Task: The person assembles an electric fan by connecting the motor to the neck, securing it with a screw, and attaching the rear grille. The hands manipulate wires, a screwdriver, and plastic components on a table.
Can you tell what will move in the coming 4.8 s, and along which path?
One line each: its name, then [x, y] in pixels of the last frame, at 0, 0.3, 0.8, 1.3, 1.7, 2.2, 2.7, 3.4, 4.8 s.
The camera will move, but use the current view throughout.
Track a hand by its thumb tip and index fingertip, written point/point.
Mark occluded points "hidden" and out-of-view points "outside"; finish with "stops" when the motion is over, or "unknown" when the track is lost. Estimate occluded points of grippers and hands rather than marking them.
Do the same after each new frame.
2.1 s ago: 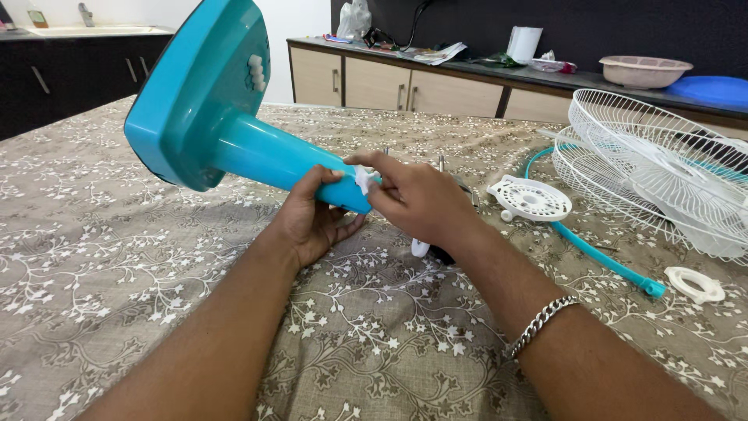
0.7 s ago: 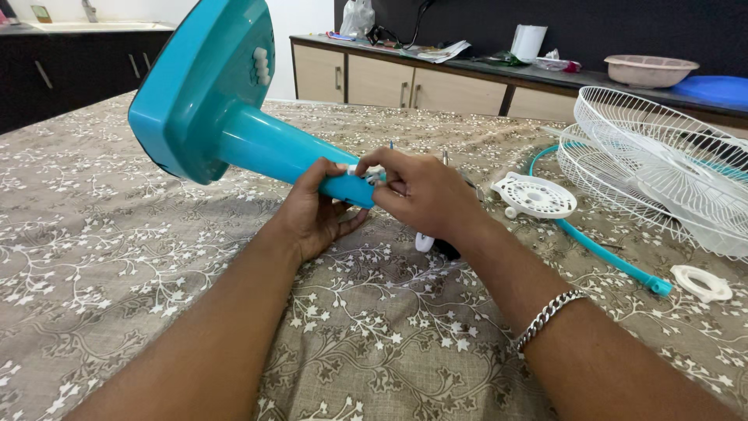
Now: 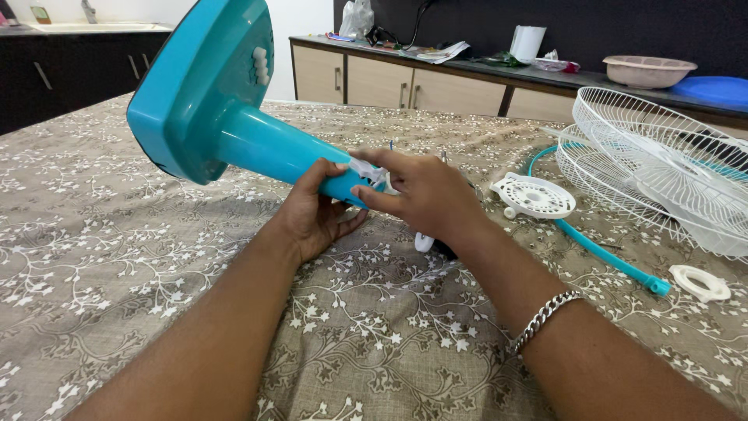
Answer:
left hand: [339, 166]/[353, 171] [336, 156]/[352, 167] [302, 139]/[354, 164] [304, 139]/[355, 165] [306, 140]/[351, 164] [308, 140]/[349, 166] [322, 146]/[350, 168] [327, 150]/[354, 174] [328, 155]/[349, 171]
right hand: [354, 198]/[359, 156] [357, 194]/[381, 183] [351, 201]/[360, 159] [357, 195]/[369, 185] [403, 157]/[402, 168] [415, 117]/[401, 127] [458, 119]/[440, 113] [384, 181]/[380, 165] [375, 188]/[376, 170]

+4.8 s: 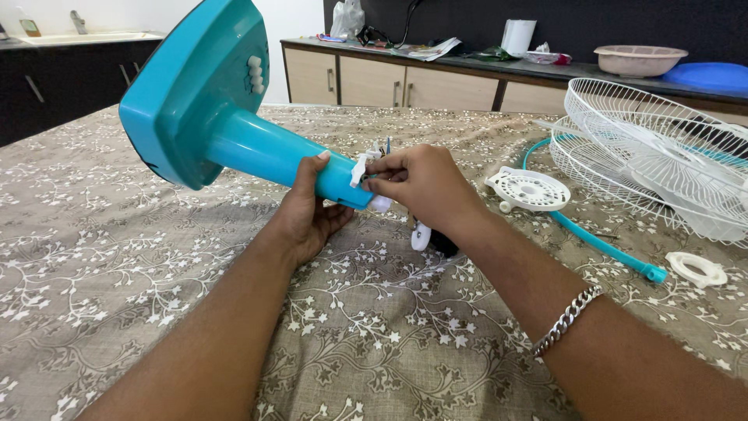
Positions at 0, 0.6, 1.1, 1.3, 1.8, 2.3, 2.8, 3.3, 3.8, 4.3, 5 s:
right hand: [370, 188]/[370, 170] [370, 192]/[368, 174] [369, 193]/[367, 174] [370, 188]/[365, 173] [368, 187]/[368, 169] [369, 189]/[369, 175] [367, 191]/[369, 172] [363, 190]/[379, 183] [370, 192]/[370, 176] [364, 188]/[368, 169] [361, 197]/[373, 173]

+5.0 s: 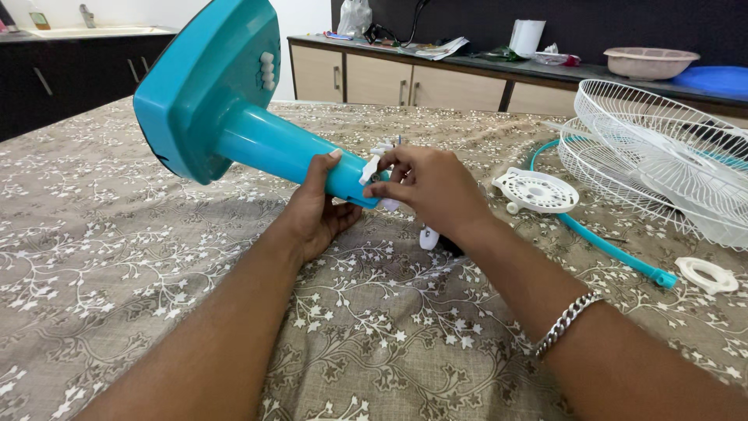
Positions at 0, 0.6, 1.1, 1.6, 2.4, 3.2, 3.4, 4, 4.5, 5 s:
teal fan base with neck: [230, 117] [233, 116] [232, 117] [232, 117] [239, 125] [227, 120] [210, 106] [181, 107] [177, 151] [185, 158]
grey metal fan motor: [444, 242] [444, 242] [444, 242] [444, 242] [444, 242] [466, 194] [464, 188] [466, 182] [462, 204] [447, 213]
left hand: [334, 153]/[356, 172] [335, 152]/[356, 173] [336, 155]/[356, 172] [337, 154]/[357, 171] [351, 164]/[358, 169] [381, 180]/[342, 141] [387, 171]/[329, 133] [349, 94]/[293, 93] [367, 153]/[332, 155] [352, 151]/[346, 155]
right hand: [372, 196]/[383, 172] [373, 190]/[381, 168] [378, 190]/[389, 176] [379, 184]/[393, 177] [382, 180]/[398, 161] [448, 228]/[466, 168] [449, 216]/[463, 166] [479, 123]/[468, 120] [448, 144]/[434, 160] [473, 175]/[467, 182]

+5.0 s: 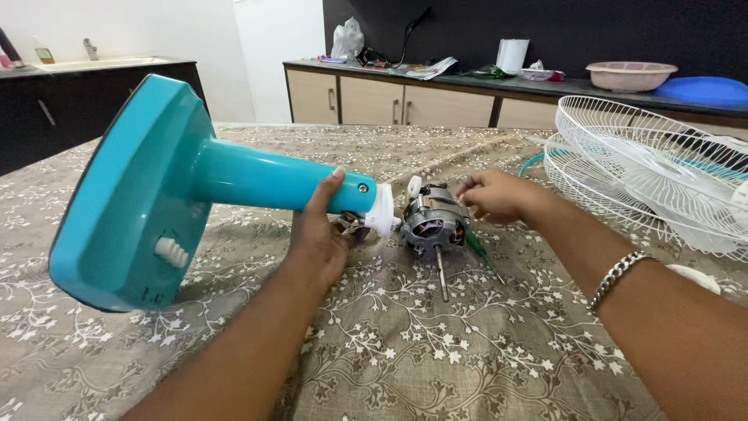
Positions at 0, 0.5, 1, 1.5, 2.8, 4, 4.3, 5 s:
teal fan base with neck: [178, 185] [189, 196] [184, 197] [177, 196] [181, 193] stops
green-handled screwdriver: [478, 249] [473, 191] [386, 155] [369, 156] [373, 159] stops
left hand: [338, 173]/[333, 177] [338, 183]/[332, 188] stops
right hand: [459, 191]/[455, 198] [468, 187]/[466, 189] [394, 136]/[387, 136] [374, 146]/[369, 143] [374, 147]/[368, 110] [378, 151]/[373, 108] [376, 151]/[373, 101] [382, 148]/[384, 92]

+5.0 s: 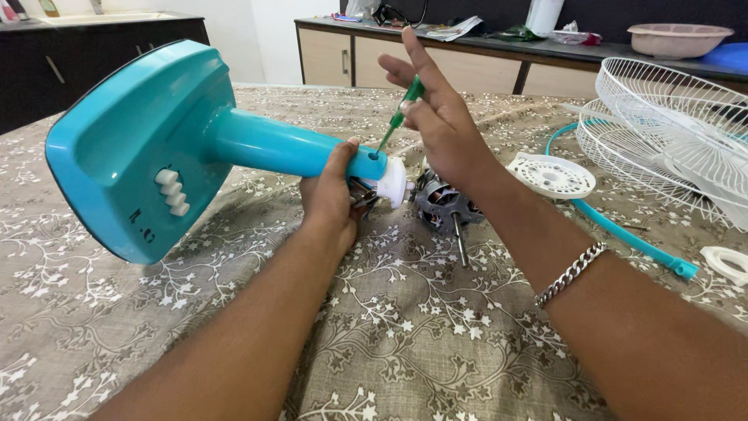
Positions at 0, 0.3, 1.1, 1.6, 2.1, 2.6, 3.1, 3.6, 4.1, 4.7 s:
right hand: [405, 104]/[412, 36] [393, 107]/[392, 54] [400, 116]/[398, 54] [399, 109]/[411, 37] [392, 113]/[387, 58] [396, 107]/[399, 51] [402, 108]/[398, 64] [392, 113]/[396, 52] [390, 108]/[394, 57] [402, 103]/[411, 41]

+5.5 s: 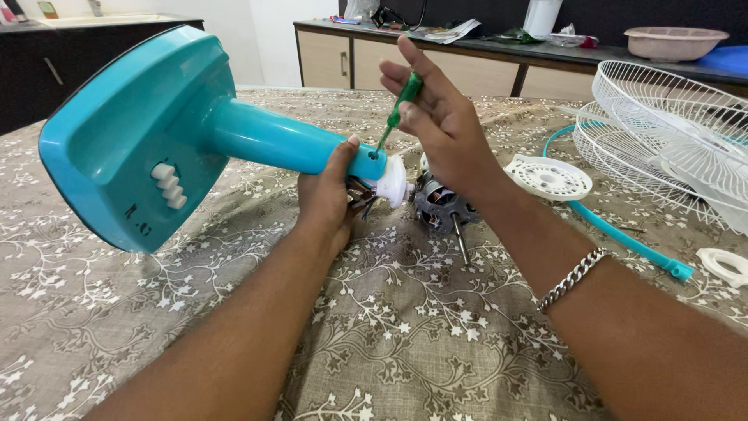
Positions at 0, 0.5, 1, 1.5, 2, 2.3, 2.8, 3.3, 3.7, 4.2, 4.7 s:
right hand: [408, 111]/[410, 51] [396, 109]/[396, 54] [388, 114]/[388, 64] [400, 106]/[403, 51] [395, 108]/[398, 51] [401, 108]/[401, 55] [389, 109]/[391, 58] [391, 114]/[392, 58] [392, 114]/[392, 61] [391, 106]/[394, 48] [388, 113]/[389, 61]

